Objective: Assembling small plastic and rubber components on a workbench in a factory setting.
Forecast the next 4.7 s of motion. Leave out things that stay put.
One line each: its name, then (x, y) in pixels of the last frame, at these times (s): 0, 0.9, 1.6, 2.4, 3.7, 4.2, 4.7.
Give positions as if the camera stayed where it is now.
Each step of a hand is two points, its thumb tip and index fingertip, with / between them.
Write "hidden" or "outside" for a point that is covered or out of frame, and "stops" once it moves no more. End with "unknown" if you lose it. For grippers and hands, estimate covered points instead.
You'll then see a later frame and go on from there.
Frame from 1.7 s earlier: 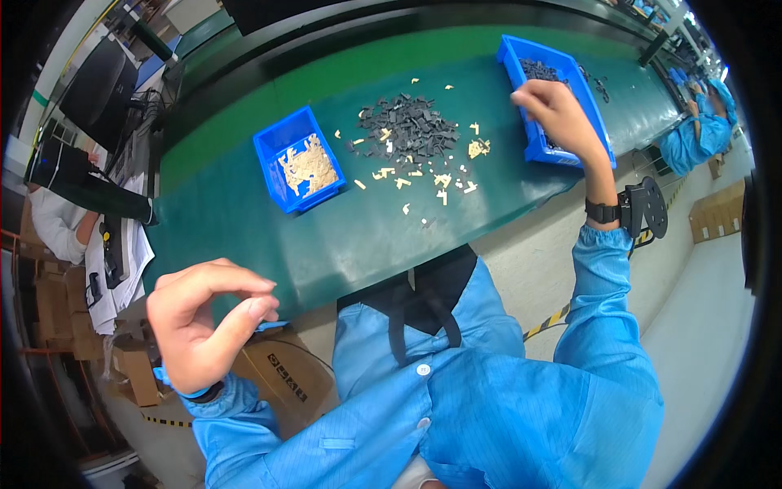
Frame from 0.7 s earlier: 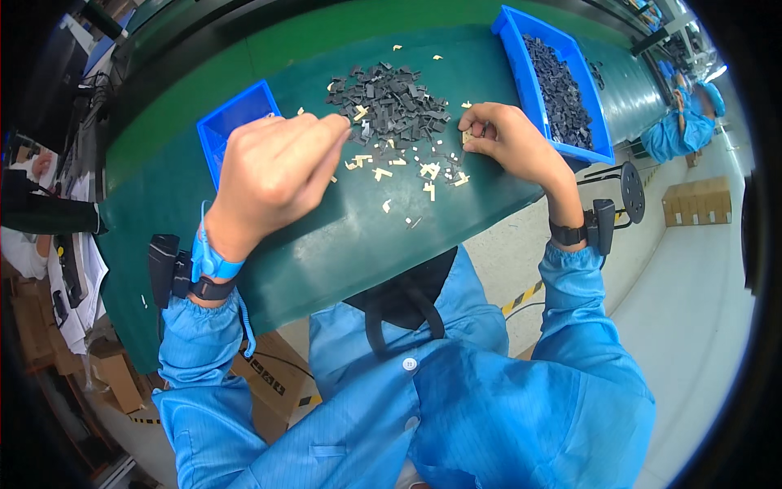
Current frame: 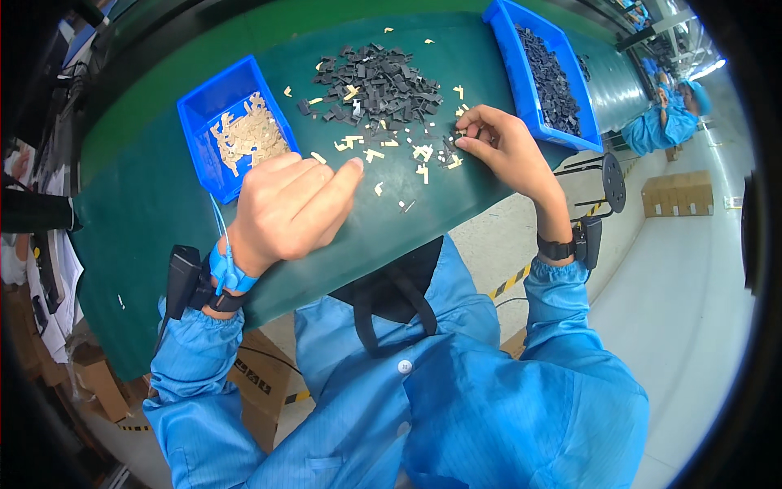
small black adhesive flex strip with amber tab: hidden hidden (462, 124) (467, 128) (270, 91) (263, 94) (263, 101)
left hand: (336, 176)/(354, 163) (347, 179)/(357, 166) (347, 179)/(357, 167) (348, 178)/(358, 166) (256, 88)/(260, 87) (255, 110)/(248, 98) (256, 112)/(244, 98)
right hand: (463, 147)/(463, 132) (465, 125)/(466, 121) (472, 131)/(468, 118) (472, 130)/(476, 122) (282, 89)/(269, 75) (271, 102)/(264, 82) (271, 111)/(262, 88)

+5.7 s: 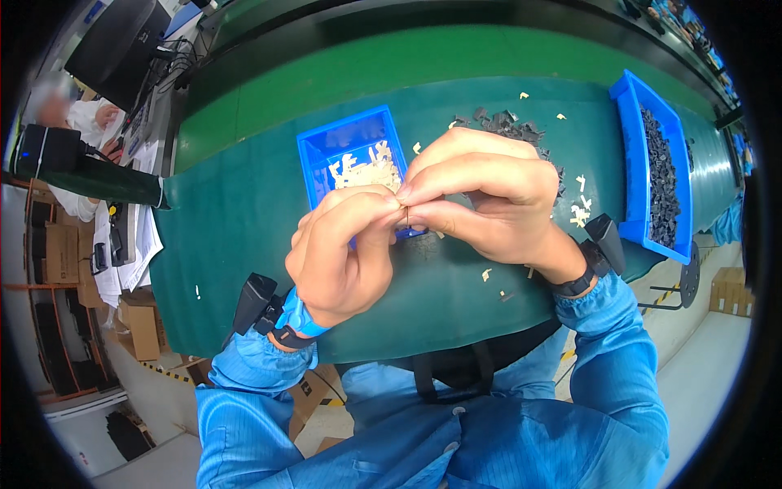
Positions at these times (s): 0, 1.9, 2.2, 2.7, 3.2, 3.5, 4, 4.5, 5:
right hand: (409, 212)/(398, 191) (407, 216)/(395, 193) (405, 218)/(396, 187) (408, 219)/(398, 194) (409, 212)/(405, 188) (409, 211)/(408, 186) (411, 205)/(414, 184) (404, 209)/(408, 175) (406, 211)/(415, 187)

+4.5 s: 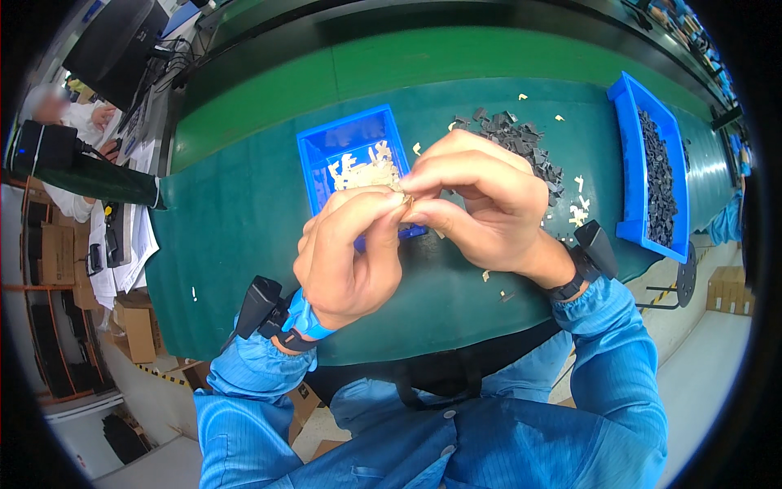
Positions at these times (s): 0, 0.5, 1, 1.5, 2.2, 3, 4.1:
small black adhesive flex strip with amber tab: (408, 199) (408, 200) (409, 201) (409, 208) (412, 215) (415, 225) (402, 180)
left hand: (398, 204)/(387, 194) (398, 206)/(387, 196) (383, 204)/(382, 186) (390, 206)/(387, 192) (396, 208)/(394, 202) (391, 214)/(395, 205) (391, 177)/(380, 171)
right hand: (407, 208)/(412, 175) (409, 211)/(419, 187) (410, 209)/(424, 191) (411, 215)/(427, 185) (410, 222)/(417, 194) (412, 219)/(426, 211) (409, 187)/(412, 156)

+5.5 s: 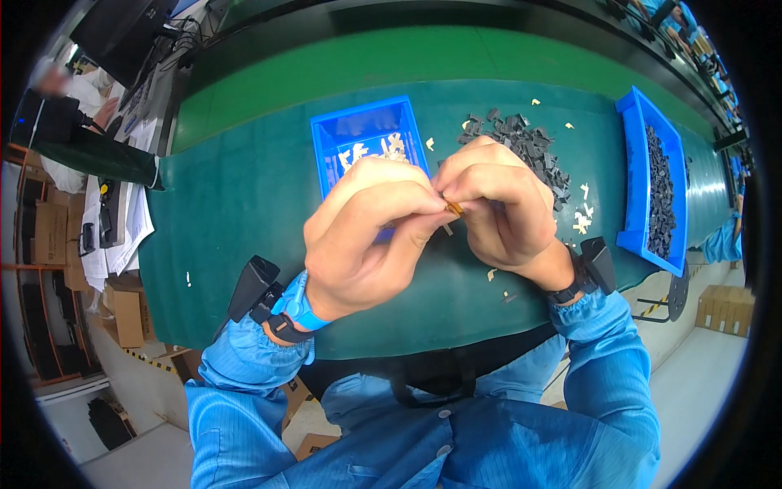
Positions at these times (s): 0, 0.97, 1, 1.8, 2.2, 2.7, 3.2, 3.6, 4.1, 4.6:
small black adhesive flex strip with amber tab: (453, 207) (453, 205) (453, 205) (454, 193) (483, 84) (484, 82) (486, 79) (488, 89) (453, 130) (445, 137)
small dark gray plastic housing: hidden hidden hidden hidden (445, 170) (443, 167) (439, 162) (436, 158) (421, 139) (427, 142)
left hand: (447, 209)/(435, 195) (448, 209)/(436, 195) (449, 209)/(436, 195) (438, 207)/(426, 203) (388, 166)/(394, 159) (382, 167)/(392, 151) (425, 181)/(439, 141) (425, 173)/(430, 147) (398, 153)/(407, 125) (403, 155)/(412, 127)
right hand: (447, 193)/(456, 186) (439, 196)/(451, 185) (441, 195)/(453, 184) (452, 178)/(461, 169) (496, 98)/(499, 82) (451, 172)/(436, 136) (438, 166)/(477, 79) (444, 164)/(477, 89) (453, 153)/(453, 139) (446, 160)/(446, 152)

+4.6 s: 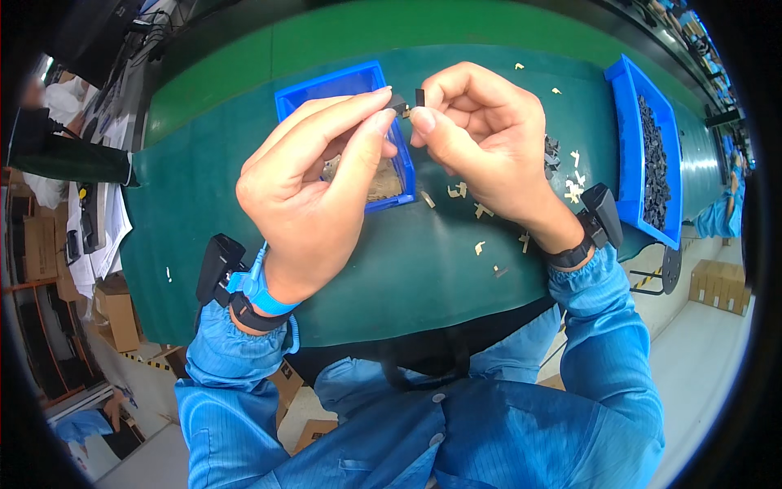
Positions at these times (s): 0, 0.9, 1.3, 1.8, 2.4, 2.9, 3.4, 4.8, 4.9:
small black adhesive flex strip with amber tab: (419, 99) (423, 103) (420, 101) (418, 104) (419, 105) (418, 114) (405, 124) (421, 113) (423, 115)
small dark gray plastic housing: (397, 104) (400, 107) (400, 109) (402, 111) (403, 112) (392, 121) (392, 122) (402, 125) (404, 126)
left hand: (373, 121)/(381, 90) (377, 126)/(384, 94) (379, 128)/(385, 98) (379, 130)/(388, 102) (379, 131)/(388, 100) (389, 133)/(386, 101) (380, 134)/(382, 105) (387, 137)/(386, 110) (386, 138)/(386, 108)
right hand: (421, 124)/(421, 115) (421, 122)/(421, 112) (419, 123)/(419, 113) (418, 124)/(418, 115) (418, 125)/(418, 117) (423, 133)/(420, 129) (419, 133)/(413, 125) (423, 135)/(424, 133) (421, 137)/(422, 134)

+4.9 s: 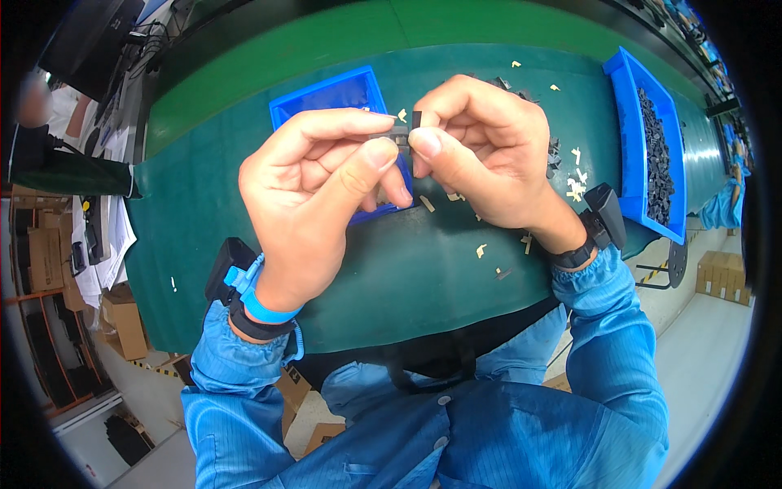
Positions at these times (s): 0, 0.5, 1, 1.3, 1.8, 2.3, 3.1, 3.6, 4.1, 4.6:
small black adhesive flex strip with amber tab: (415, 121) (410, 142) (396, 150) (403, 161) (413, 191) (417, 167) hidden hidden hidden hidden
small dark gray plastic housing: (396, 134) (400, 151) (387, 162) (399, 162) (409, 191) (415, 169) hidden hidden hidden hidden
left hand: (379, 146)/(378, 116) (367, 153)/(385, 126) (354, 165)/(378, 139) (363, 154)/(380, 123) (388, 196)/(380, 131) (424, 192)/(407, 128) (387, 150)/(394, 124) (395, 165)/(404, 152) (421, 204)/(442, 198) (423, 207)/(444, 200)
right hand: (414, 144)/(415, 141) (420, 142)/(417, 160) (432, 140)/(431, 131) (403, 176)/(406, 134) (402, 204)/(393, 171) (422, 185)/(407, 176) (653, 162)/(647, 171) (564, 184)/(567, 175) (572, 186)/(579, 178) (572, 176)/(577, 174)

